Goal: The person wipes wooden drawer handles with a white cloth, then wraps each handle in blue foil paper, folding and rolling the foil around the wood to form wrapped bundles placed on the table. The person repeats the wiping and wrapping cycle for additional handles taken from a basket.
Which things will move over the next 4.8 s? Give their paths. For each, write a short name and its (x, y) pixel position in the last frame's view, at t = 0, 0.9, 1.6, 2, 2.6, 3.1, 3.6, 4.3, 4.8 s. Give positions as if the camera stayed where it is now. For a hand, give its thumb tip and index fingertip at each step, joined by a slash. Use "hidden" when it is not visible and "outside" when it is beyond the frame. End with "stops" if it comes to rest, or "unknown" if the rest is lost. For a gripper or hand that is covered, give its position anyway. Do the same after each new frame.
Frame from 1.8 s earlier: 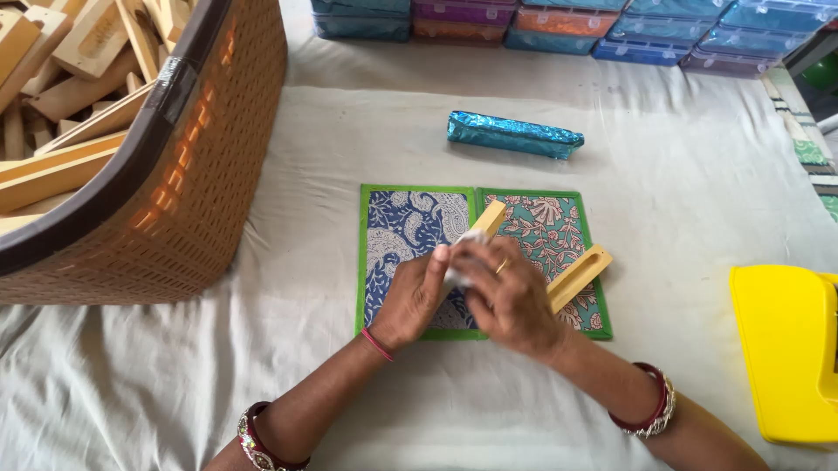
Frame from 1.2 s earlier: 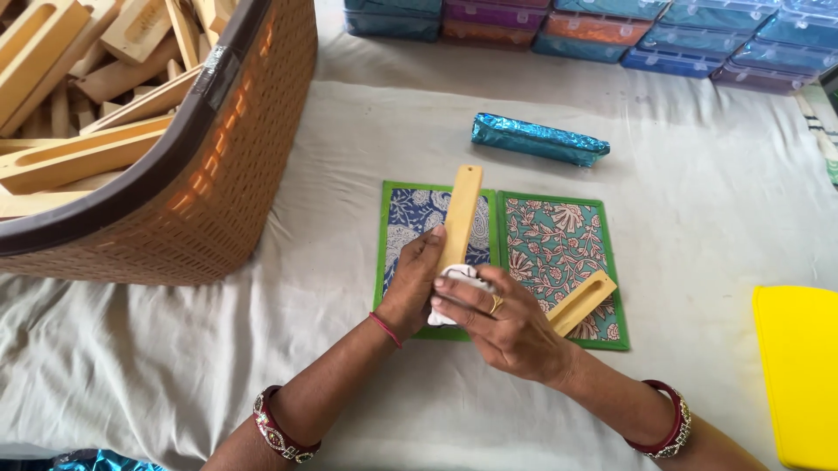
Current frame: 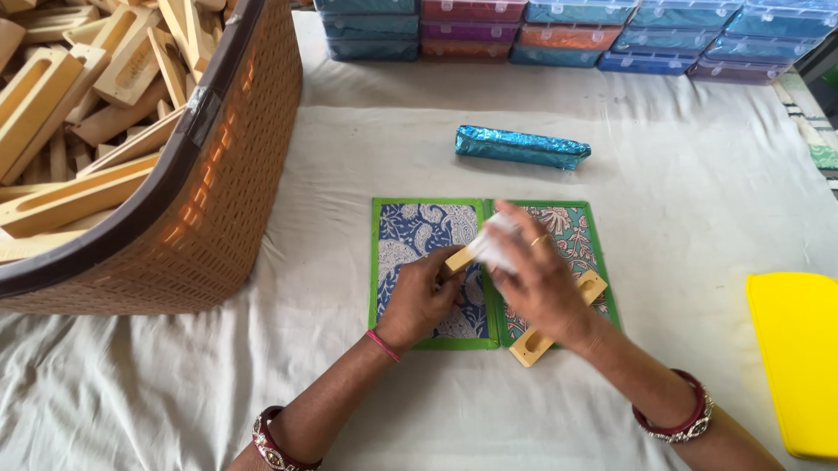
wooden drawer handle: (474, 249) (486, 243) (481, 245) (466, 257) (391, 212) stops
wooden drawer handle: (550, 327) (550, 327) (550, 327) (550, 327) (550, 327) (503, 251) (457, 241) (478, 245) (474, 247)
white cloth: (495, 245) (530, 225) (525, 256) (483, 251) (634, 220) (530, 255) (474, 278) (469, 255) (502, 255)
left hand: (462, 275)/(464, 248) (459, 281)/(455, 242) (463, 280)/(452, 240) (457, 289)/(450, 253) (549, 371)/(512, 307) (455, 285)/(440, 262) (456, 289)/(448, 271) (465, 286)/(455, 251) (471, 284)/(460, 261)
right hand: (488, 269)/(486, 226) (547, 235)/(531, 226) (530, 244)/(518, 224) (492, 267)/(471, 247) (648, 205)/(618, 182) (539, 251)/(524, 241) (486, 281)/(475, 262) (478, 279)/(464, 254) (504, 251)/(499, 220)

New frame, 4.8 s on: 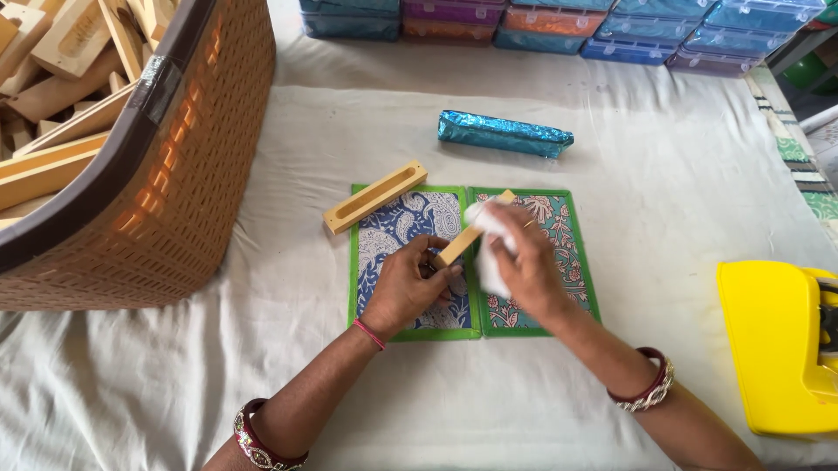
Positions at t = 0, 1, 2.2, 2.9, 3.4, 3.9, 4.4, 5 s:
wooden drawer handle: (471, 232) (479, 225) (461, 226) (468, 229) (463, 234) (476, 237) (440, 239) (449, 239)
white cloth: (490, 242) (462, 251) (511, 235) (513, 244) (497, 255) (472, 262) (466, 236) (477, 250)
left hand: (459, 271)/(447, 247) (444, 278)/(448, 235) (439, 258)/(429, 224) (452, 269)/(444, 233) (453, 259)/(450, 236) (451, 274)/(454, 246) (446, 253)/(438, 233) (422, 240)/(432, 238)
right hand: (492, 238)/(488, 206) (475, 266)/(454, 243) (524, 225)/(512, 211) (517, 224)/(507, 212) (509, 228)/(491, 214) (476, 285)/(444, 273) (471, 256)/(457, 212) (491, 241)/(474, 223)

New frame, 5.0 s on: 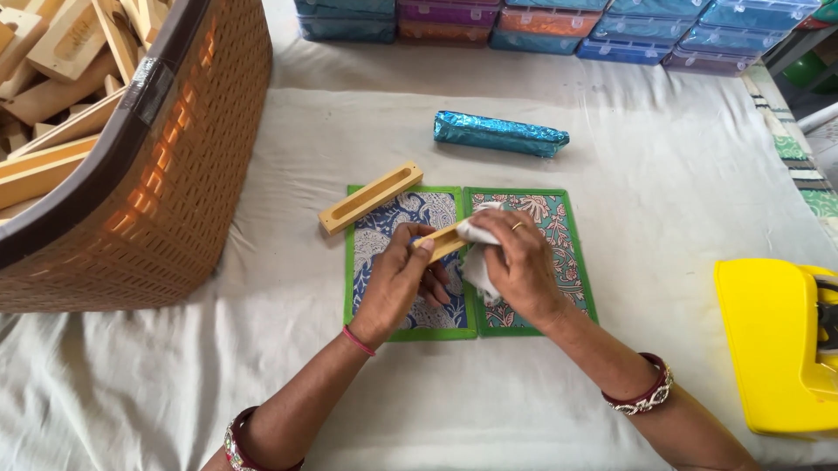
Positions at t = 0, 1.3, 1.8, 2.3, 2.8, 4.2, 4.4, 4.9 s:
wooden drawer handle: (452, 238) (475, 247) (466, 251) (464, 255) (475, 251) (463, 250) stops
white cloth: (479, 249) (529, 225) (494, 245) (490, 252) (514, 245) (504, 249) (495, 262) (502, 270)
left hand: (424, 238)/(435, 237) (445, 253)/(467, 254) (447, 246)/(459, 283) (434, 241)/(447, 285) (454, 248)/(469, 285) (428, 269)/(436, 200) (430, 273)/(450, 200) (427, 273)/(460, 202)
right hand: (494, 240)/(476, 221) (542, 220)/(526, 197) (488, 232)/(508, 178) (489, 248)/(486, 200) (519, 219)/(511, 206) (521, 271)/(507, 240) (508, 277)/(497, 254) (506, 277)/(496, 252)

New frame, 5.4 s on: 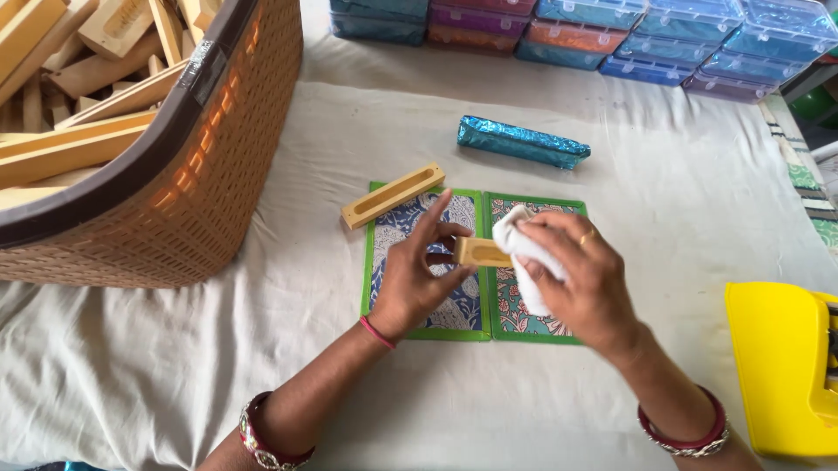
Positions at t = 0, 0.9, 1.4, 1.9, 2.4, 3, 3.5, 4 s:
wooden drawer handle: (393, 195) (393, 195) (423, 186) (489, 250) (485, 253) (484, 255) (496, 237) (495, 208)
wooden drawer handle: (495, 254) (487, 264) (487, 264) (486, 269) (483, 269) (483, 269) (494, 250) (494, 221)
white cloth: (526, 254) (653, 264) (682, 267) stops
left hand: (473, 271)/(446, 191) (442, 261)/(435, 210) (393, 202)/(390, 189) (437, 222)/(450, 246) (406, 208)/(434, 213) (411, 213)/(440, 216) (412, 216)/(438, 218) (417, 213)/(433, 206)
right hand: (521, 258)/(521, 225) (632, 236)/(647, 221) (589, 208)/(609, 175) (507, 270)/(501, 234) (502, 276)/(494, 240) (498, 282)/(488, 243) (507, 265)/(501, 228) (507, 235)/(501, 197)

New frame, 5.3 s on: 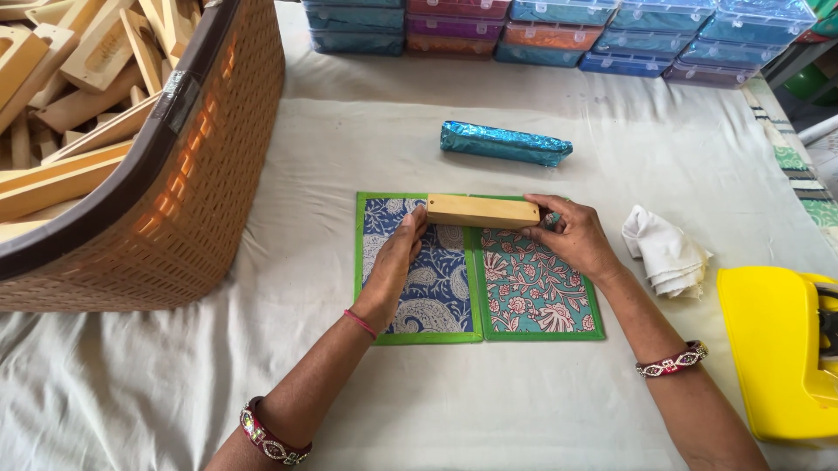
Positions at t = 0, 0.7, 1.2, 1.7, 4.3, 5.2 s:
wooden drawer handle: (483, 208) (463, 195) stops
left hand: (405, 218)/(419, 210) (370, 209)/(389, 205) (363, 207)/(383, 207) (365, 208)/(384, 207) outside outside
right hand: (523, 236)/(524, 196) (557, 209)/(556, 176) (549, 215)/(541, 187) (550, 216)/(541, 189) (286, 369)/(248, 348) outside

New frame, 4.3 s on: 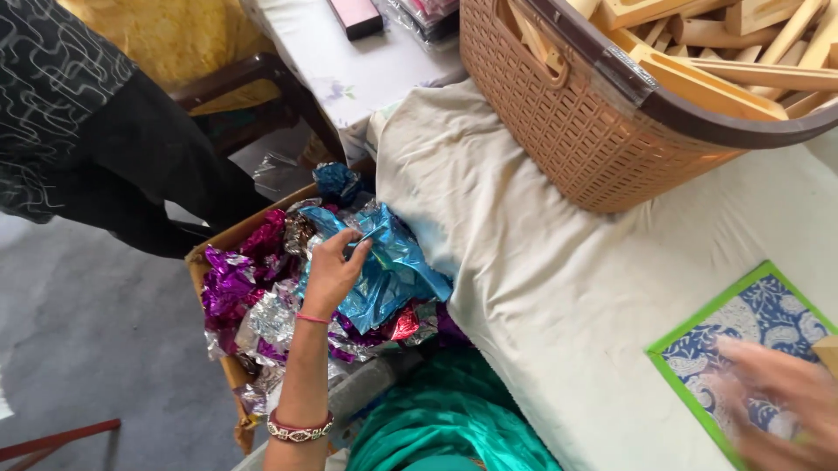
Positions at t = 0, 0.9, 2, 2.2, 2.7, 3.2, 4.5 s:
blue foil sheet: (380, 266) (366, 261) (349, 241) (348, 247) (352, 248) (267, 292) (294, 248)
left hand: (370, 242)/(365, 239) (346, 253)/(370, 205) (389, 260)/(389, 256) (381, 265)/(379, 265) (370, 264)/(371, 264) (189, 276)/(196, 279) (300, 272)/(303, 271)
right hand: (647, 363)/(655, 326) (441, 253)/(429, 244) (386, 269)/(397, 238) (401, 262)/(401, 243) (403, 262)/(396, 240) (431, 256)/(429, 252) (389, 323)/(376, 291)

